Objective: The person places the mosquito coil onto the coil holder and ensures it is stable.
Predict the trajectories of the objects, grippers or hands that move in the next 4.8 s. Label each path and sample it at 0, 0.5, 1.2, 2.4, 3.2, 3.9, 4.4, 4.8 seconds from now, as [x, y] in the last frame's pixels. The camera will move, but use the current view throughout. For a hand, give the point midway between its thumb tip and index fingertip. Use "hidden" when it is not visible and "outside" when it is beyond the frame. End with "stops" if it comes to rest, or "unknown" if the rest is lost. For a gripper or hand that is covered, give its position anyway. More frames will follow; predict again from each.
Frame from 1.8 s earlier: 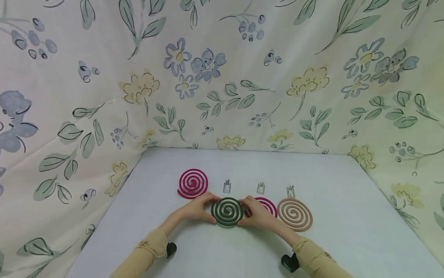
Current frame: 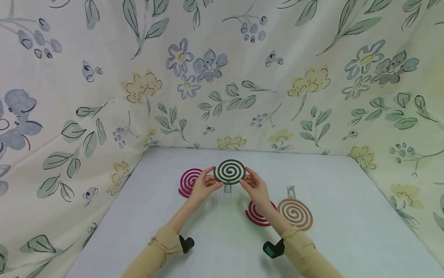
right hand: [242, 175] [241, 176] [239, 182] stops

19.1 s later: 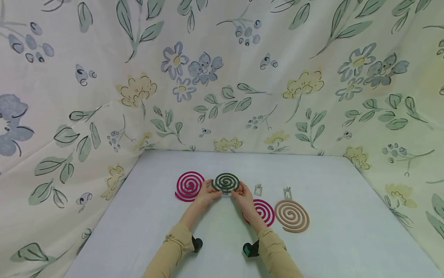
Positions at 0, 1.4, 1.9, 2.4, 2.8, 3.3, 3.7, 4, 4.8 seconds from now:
left hand: [216, 187] [215, 187] [215, 187] [216, 187] [216, 187] [217, 187] [217, 192] [219, 194] [234, 206]
right hand: [236, 187] [236, 188] [236, 187] [236, 188] [236, 188] [235, 187] [235, 191] [236, 196] [258, 203]

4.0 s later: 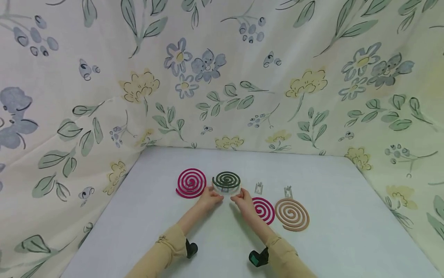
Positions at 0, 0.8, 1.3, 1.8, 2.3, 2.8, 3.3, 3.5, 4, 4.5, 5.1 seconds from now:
magenta mosquito coil: [260, 211] [260, 211] [260, 211] [260, 212] [259, 212] [256, 212] [256, 208] [257, 205] [258, 194] [260, 185] [261, 180]
left hand: [219, 192] [234, 204] [244, 207] [246, 213] [247, 213] [246, 213] [246, 209] [245, 206] [246, 194] [244, 187] [249, 184]
right hand: [236, 194] [259, 201] [274, 210] [271, 217] [269, 216] [266, 217] [267, 213] [267, 209] [271, 198] [274, 191] [272, 189]

